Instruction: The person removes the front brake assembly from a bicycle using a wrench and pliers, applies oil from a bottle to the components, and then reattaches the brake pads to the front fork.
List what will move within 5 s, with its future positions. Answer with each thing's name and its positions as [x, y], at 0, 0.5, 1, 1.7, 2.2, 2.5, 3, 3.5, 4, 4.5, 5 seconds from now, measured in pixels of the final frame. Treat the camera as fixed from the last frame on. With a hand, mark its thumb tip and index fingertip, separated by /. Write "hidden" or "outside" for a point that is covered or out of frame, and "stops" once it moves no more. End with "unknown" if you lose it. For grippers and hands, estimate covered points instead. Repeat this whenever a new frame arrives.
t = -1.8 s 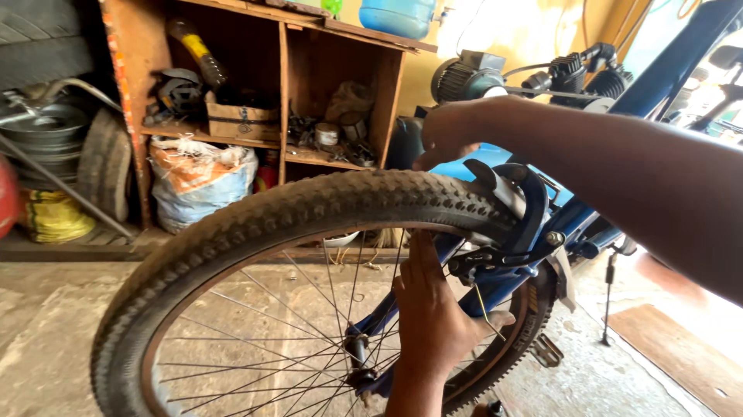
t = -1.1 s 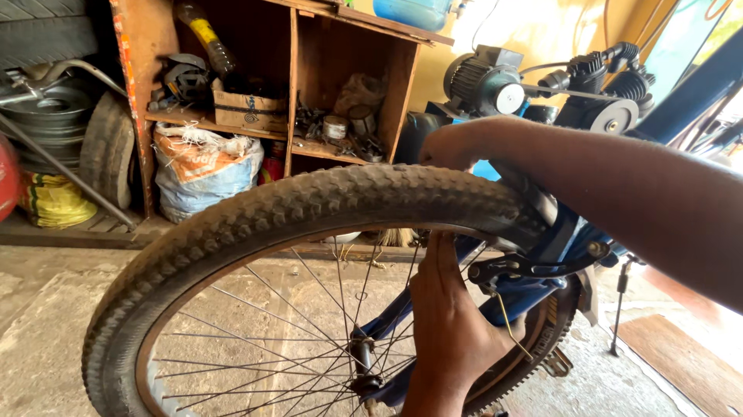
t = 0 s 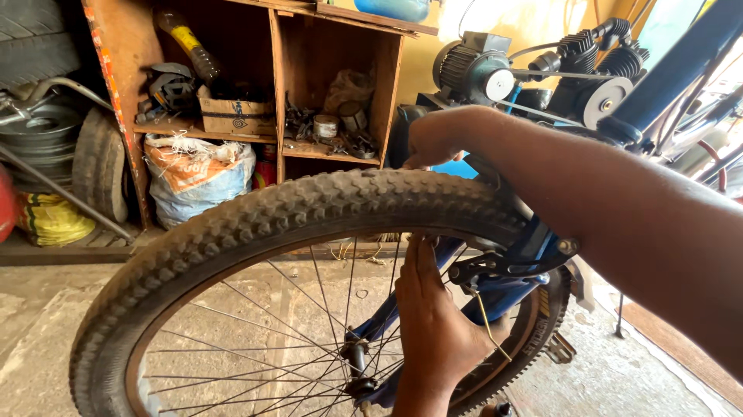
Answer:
bicycle front wheel with blue fork: [347, 344] [347, 344] [347, 344] [347, 344] [347, 344] [347, 344] [347, 344] [347, 344] [395, 323] [406, 326] outside
left hand: [506, 294]/[423, 234] [514, 294]/[430, 234] [512, 296]/[433, 231] [512, 309]/[440, 238] [471, 321]/[425, 264] [488, 334]/[455, 297] [485, 338]/[452, 301] [537, 345]/[498, 270] [382, 252]/[340, 183] [398, 260]/[354, 194] outside/[448, 394]
right hand: [406, 170]/[431, 171] [415, 165]/[434, 167] [422, 171]/[424, 174] [407, 112]/[418, 122] [631, 330]/[621, 336] outside outside outside outside outside outside

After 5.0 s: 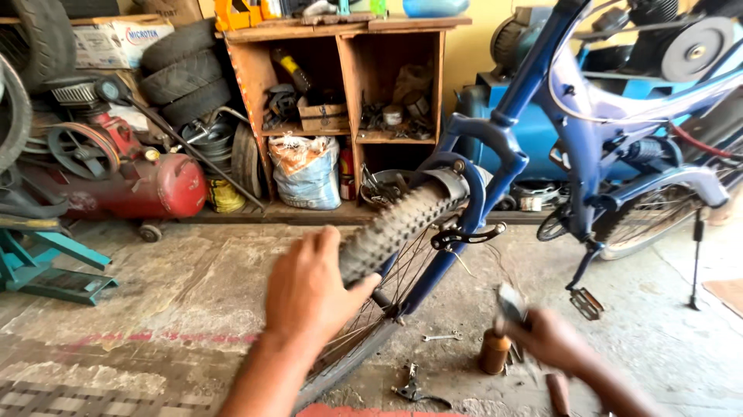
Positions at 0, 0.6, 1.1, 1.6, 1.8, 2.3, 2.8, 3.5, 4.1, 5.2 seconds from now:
metal pliers with a blue handle: [514, 317] [430, 228] [311, 274] [284, 265] [275, 267] [267, 261] [251, 262] [249, 258] [286, 277] [286, 248]
bicycle front wheel with blue fork: [383, 290] [419, 289] [392, 288] stops
left hand: [376, 279]/[332, 233] [381, 232]/[387, 255] [270, 238]/[305, 223] [261, 245]/[292, 234] [257, 250]/[288, 239] [255, 241]/[291, 227] [262, 229]/[290, 227] [289, 220]/[312, 220] [322, 235]/[336, 246] [346, 235]/[360, 250]
right hand: [498, 327]/[520, 340] [372, 197]/[395, 217] [284, 236]/[301, 240] [278, 221]/[288, 219] [270, 217]/[281, 217] [298, 224]/[285, 223] [286, 244]/[292, 232] [327, 219]/[325, 207] [410, 208]/[411, 210] [395, 213]/[400, 215]

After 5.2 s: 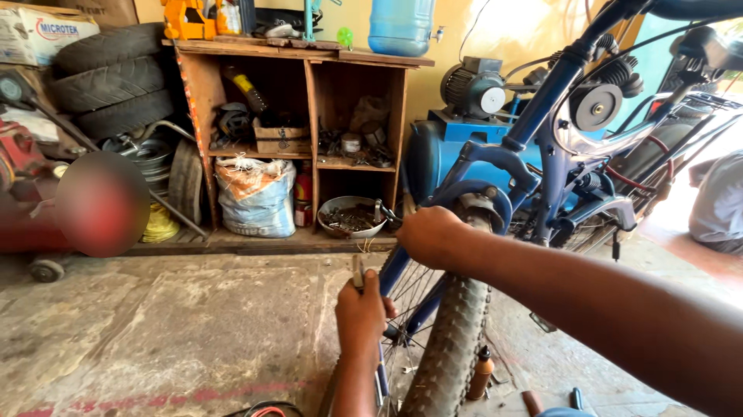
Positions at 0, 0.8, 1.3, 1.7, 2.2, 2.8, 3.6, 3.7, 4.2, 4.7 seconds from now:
metal pliers with a blue handle: [363, 295] [411, 306] [423, 309] [416, 328] [422, 337] stops
bicycle front wheel with blue fork: [430, 327] [419, 310] [419, 309] [414, 316] [410, 332] stops
black brake arm with cable guide: [391, 218] [398, 235] [400, 233] [401, 238] [403, 242] [399, 244] [400, 243] [401, 244] [402, 242] [404, 238]
left hand: [371, 272]/[383, 286] [424, 296]/[411, 310] [439, 294]/[427, 308] [413, 256]/[420, 264] [430, 260]/[433, 270] [428, 263]/[429, 272] [427, 261]/[431, 269] [427, 259]/[431, 268] [424, 256]/[428, 267] [417, 256]/[427, 269]
right hand: [416, 246]/[419, 247] [426, 266]/[430, 264] [435, 259]/[438, 263] [429, 272]/[437, 275] [434, 273]/[441, 275] [430, 272]/[437, 260] [431, 270]/[438, 266] [431, 269]/[438, 271] [430, 269]/[437, 262] [429, 272]/[443, 269]

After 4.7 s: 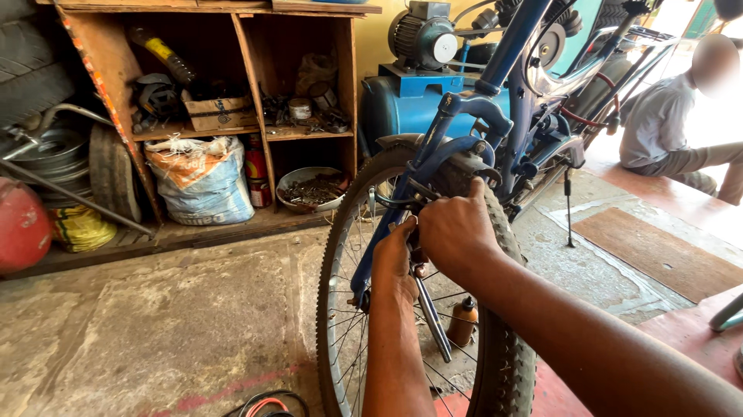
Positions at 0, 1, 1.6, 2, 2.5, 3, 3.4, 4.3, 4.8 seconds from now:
metal pliers with a blue handle: [427, 303] [742, 117] [706, 140] [691, 147] [679, 150] [680, 154] [676, 161] [593, 222] [598, 219]
bicycle front wheel with blue fork: [418, 297] [457, 279] [451, 286] stops
black brake arm with cable guide: [397, 200] [414, 201] [418, 201] [414, 201] [413, 200] [404, 199] [410, 200] stops
left hand: [410, 218]/[423, 230] [420, 210]/[429, 230] [432, 213]/[420, 230] [428, 215]/[414, 230] [421, 209]/[420, 230] [419, 210]/[410, 232] [423, 209]/[420, 230] stops
right hand: [429, 232]/[442, 227] [589, 165]/[581, 145] [576, 170]/[565, 159] [571, 174]/[563, 164] [569, 175]/[560, 166] [572, 175]/[564, 170] [573, 178]/[566, 175] [556, 201]/[549, 211] [556, 200]/[551, 210]

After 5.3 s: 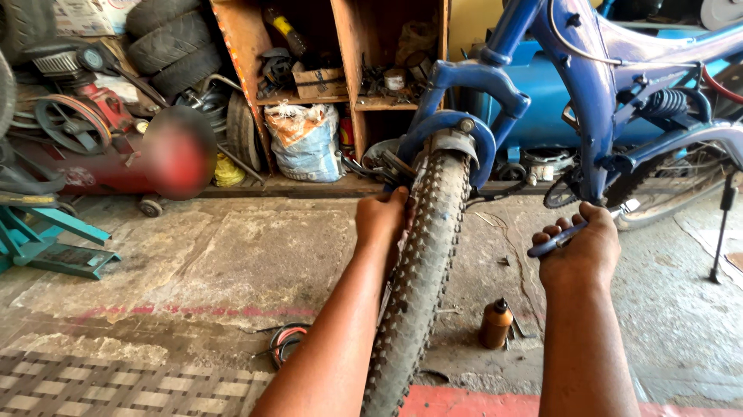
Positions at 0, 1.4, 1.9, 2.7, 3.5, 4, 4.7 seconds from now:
metal pliers with a blue handle: [569, 233] hidden outside stops
L-shaped hex wrench: [519, 328] [519, 328] [519, 328] hidden [566, 151] [504, 193] [506, 152]
bicycle front wheel with blue fork: [418, 272] [418, 272] [418, 272] [399, 232] [327, 273] stops
black brake arm with wire spring: [498, 195] [498, 195] [498, 195] [498, 195] [498, 195] [498, 195] [458, 195]
left hand: [406, 191]/[407, 206] [509, 290]/[499, 290] [514, 283]/[495, 271] [510, 300]/[492, 297] [430, 245]/[423, 242] [419, 224]/[402, 180] [438, 201]/[426, 192]
right hand: [588, 205]/[580, 217] [513, 357]/[515, 349] [545, 356]/[545, 355] [533, 363]/[536, 356] [558, 176]/[557, 175] [492, 208]/[473, 218] [491, 185]/[479, 170]

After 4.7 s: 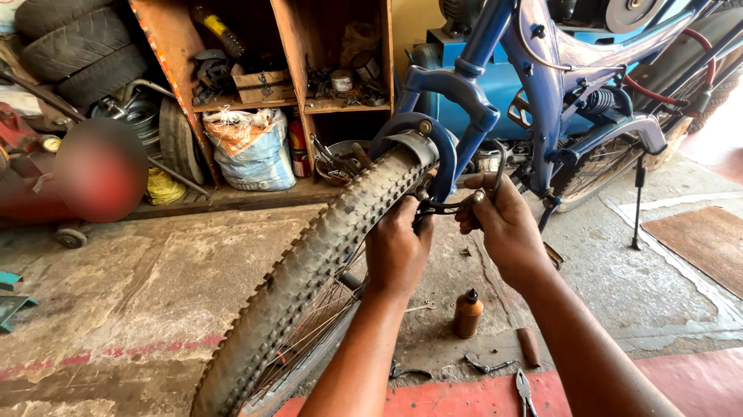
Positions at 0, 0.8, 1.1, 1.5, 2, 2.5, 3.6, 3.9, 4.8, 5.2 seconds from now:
L-shaped hex wrench: [499, 171] [490, 189] [489, 182] [511, 189] [454, 274] [410, 255] [382, 215] [387, 218] [397, 248] [399, 256]
black brake arm with wire spring: [446, 207] [445, 205] [443, 209] [445, 209] [444, 212] [444, 212] [421, 212] [419, 216] [442, 222] [442, 222]
left hand: [432, 215]/[419, 207] [437, 210]/[423, 202] [438, 211]/[422, 204] [434, 212]/[419, 206] [411, 224]/[402, 229] [384, 231]/[394, 244] [388, 219]/[395, 233] [391, 222]/[401, 234] [398, 227]/[390, 245] [378, 227]/[390, 240]
right hand: [478, 197]/[465, 184] [466, 206]/[463, 208] [467, 206]/[460, 196] [493, 198]/[481, 205] [455, 277]/[452, 268] [437, 270]/[432, 255] [412, 196]/[405, 177] [410, 199]/[399, 181] [381, 304]/[377, 295] [436, 299]/[429, 276]

